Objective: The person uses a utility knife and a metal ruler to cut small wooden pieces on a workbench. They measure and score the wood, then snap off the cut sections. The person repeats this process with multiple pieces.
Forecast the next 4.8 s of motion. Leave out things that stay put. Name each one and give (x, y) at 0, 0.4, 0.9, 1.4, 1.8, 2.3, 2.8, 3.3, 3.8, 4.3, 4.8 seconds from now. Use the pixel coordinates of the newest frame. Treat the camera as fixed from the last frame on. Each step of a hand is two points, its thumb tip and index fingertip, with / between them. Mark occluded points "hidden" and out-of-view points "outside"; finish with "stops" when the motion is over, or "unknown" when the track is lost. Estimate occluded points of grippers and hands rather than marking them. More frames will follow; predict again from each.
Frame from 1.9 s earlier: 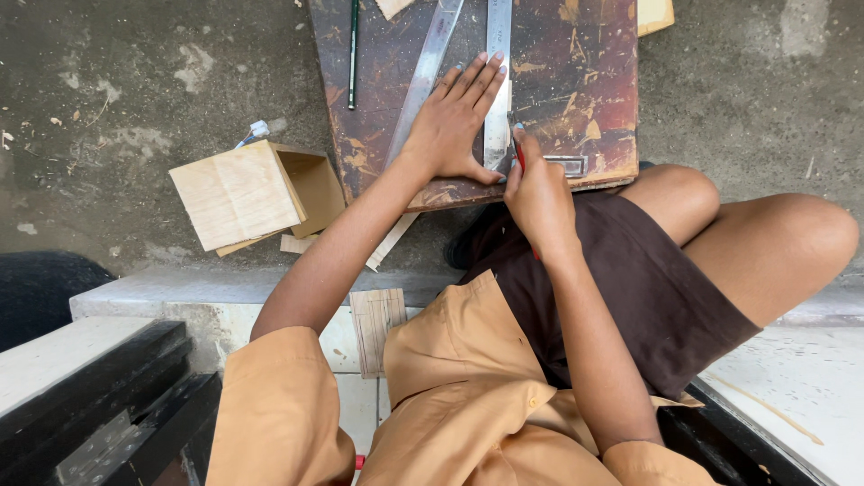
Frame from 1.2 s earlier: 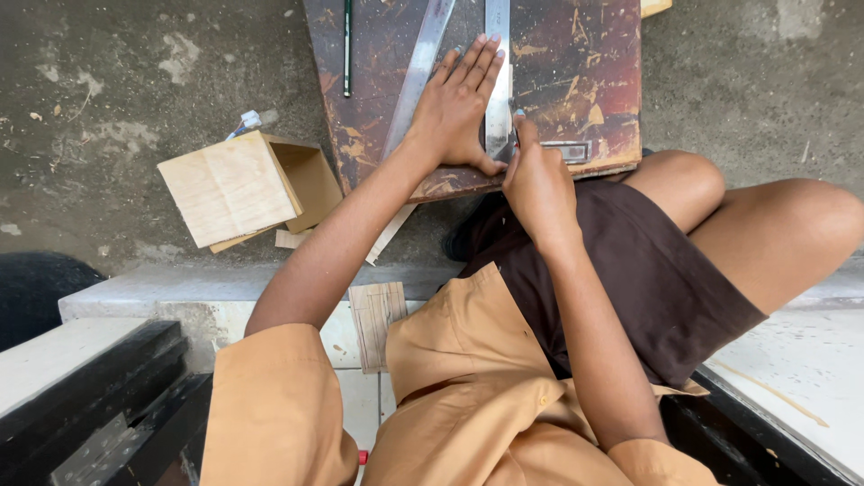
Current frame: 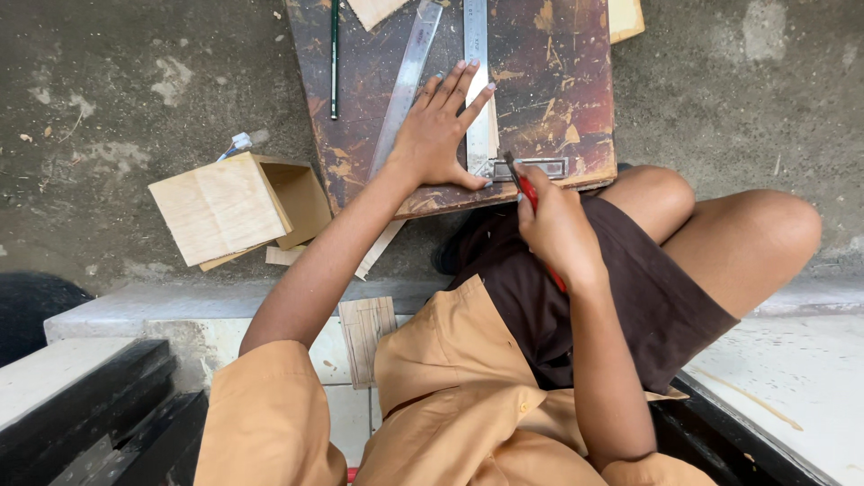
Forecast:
red utility knife: (532, 205) (534, 179) (532, 178) (532, 170) (530, 165) (513, 139) (509, 139) (503, 140) (501, 164) (516, 202) (540, 199)
right hand: (528, 201)/(518, 164) (528, 173)/(516, 137) (526, 175)/(516, 139) (525, 170)/(515, 134) (524, 165)/(516, 128) (511, 139)/(504, 96) (510, 138)/(502, 97) (506, 144)/(496, 107) (507, 171)/(499, 142) (512, 186)/(502, 154) (528, 185)/(519, 158)

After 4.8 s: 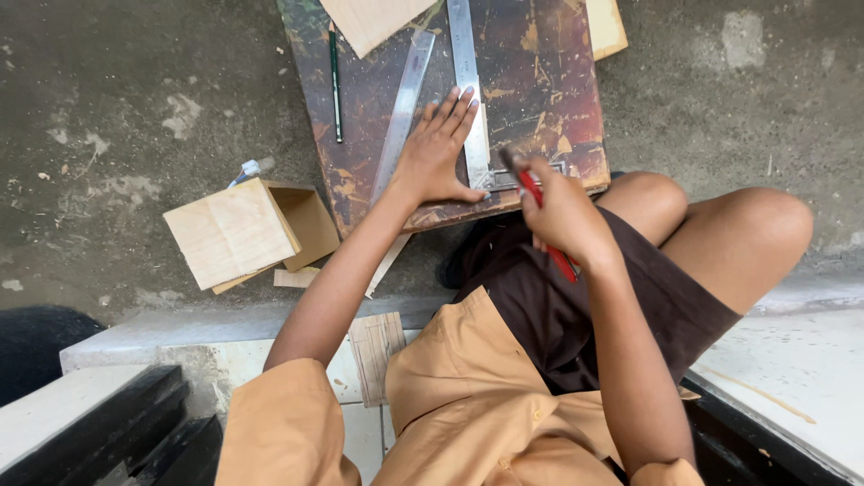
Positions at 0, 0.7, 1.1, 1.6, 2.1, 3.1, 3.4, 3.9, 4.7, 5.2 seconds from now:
red utility knife: (536, 205) (561, 106) stops
steel L-shaped ruler: (468, 89) (457, 80) (452, 82) (460, 86) stops
thin wooden strip: (486, 136) (476, 122) (472, 123) (533, 110) (544, 143) (575, 136) (577, 131) (576, 139) (581, 148) (575, 174)
left hand: (488, 198)/(476, 101) (478, 188)/(477, 127) (482, 175)/(474, 129) (516, 112)/(524, 147) (531, 129)/(538, 168) (577, 117)/(580, 160) (577, 126)/(547, 166) (571, 113)/(583, 149) (565, 158)/(551, 142) (562, 154)/(557, 182)
right hand: (525, 193)/(514, 169) (486, 159)/(488, 138) (470, 139)/(478, 140) (542, 128)/(523, 151) (556, 151)/(534, 160) (574, 158)/(562, 171) (564, 161)/(556, 172) (578, 162)/(565, 173) (594, 161)/(595, 151) (587, 175)/(578, 183)

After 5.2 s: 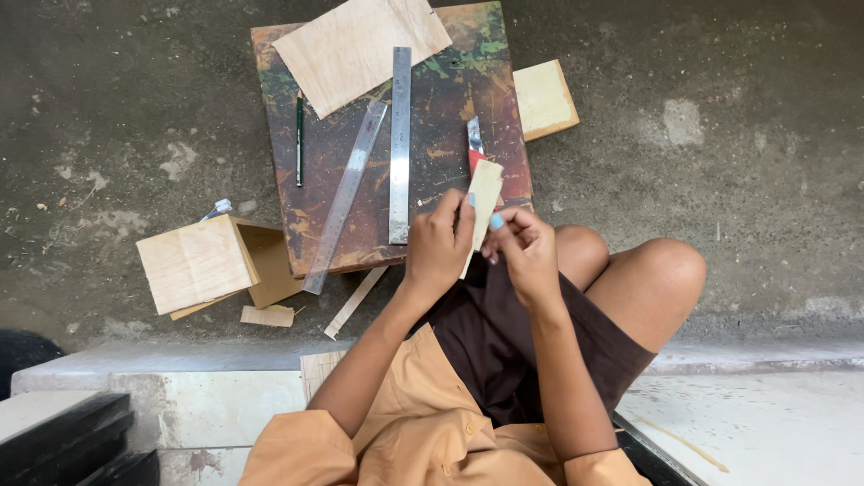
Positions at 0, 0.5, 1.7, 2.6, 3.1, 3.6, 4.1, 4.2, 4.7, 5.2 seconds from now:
red utility knife: (475, 159) (475, 159) (475, 159) (479, 168) (490, 257) (503, 246) (497, 254) (497, 253) (518, 204) (552, 184)
thin wooden strip: (478, 216) (480, 237) (496, 219) (460, 197) (466, 192) (489, 213) (488, 220) (490, 221) (469, 238) (448, 234)
left hand: (465, 198)/(465, 222) (486, 201)/(473, 241) (499, 219)/(492, 215) (445, 179)/(458, 192) (449, 178)/(462, 205) (481, 197)/(492, 221) (494, 181)/(489, 214) (493, 183)/(491, 215) (471, 201)/(480, 226) (460, 196)/(464, 227)
right hand: (493, 218)/(489, 225) (507, 212)/(490, 240) (511, 211)/(511, 215) (476, 194)/(489, 171) (493, 270)/(486, 248) (507, 261)/(497, 235) (494, 262)/(487, 248) (493, 266)/(487, 254) (541, 177)/(512, 187) (546, 172)/(567, 138)

